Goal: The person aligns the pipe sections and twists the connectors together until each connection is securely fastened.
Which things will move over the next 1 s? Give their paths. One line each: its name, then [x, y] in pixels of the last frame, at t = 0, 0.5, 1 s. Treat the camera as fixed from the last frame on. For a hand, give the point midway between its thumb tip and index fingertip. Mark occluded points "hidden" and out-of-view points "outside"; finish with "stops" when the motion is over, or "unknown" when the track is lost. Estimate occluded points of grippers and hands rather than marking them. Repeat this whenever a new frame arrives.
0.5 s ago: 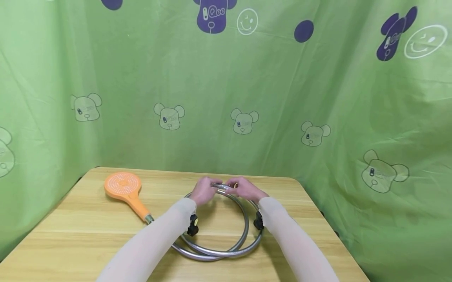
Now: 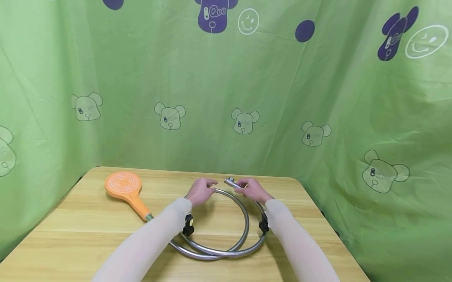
right hand: [246, 188] [251, 190] [255, 193]

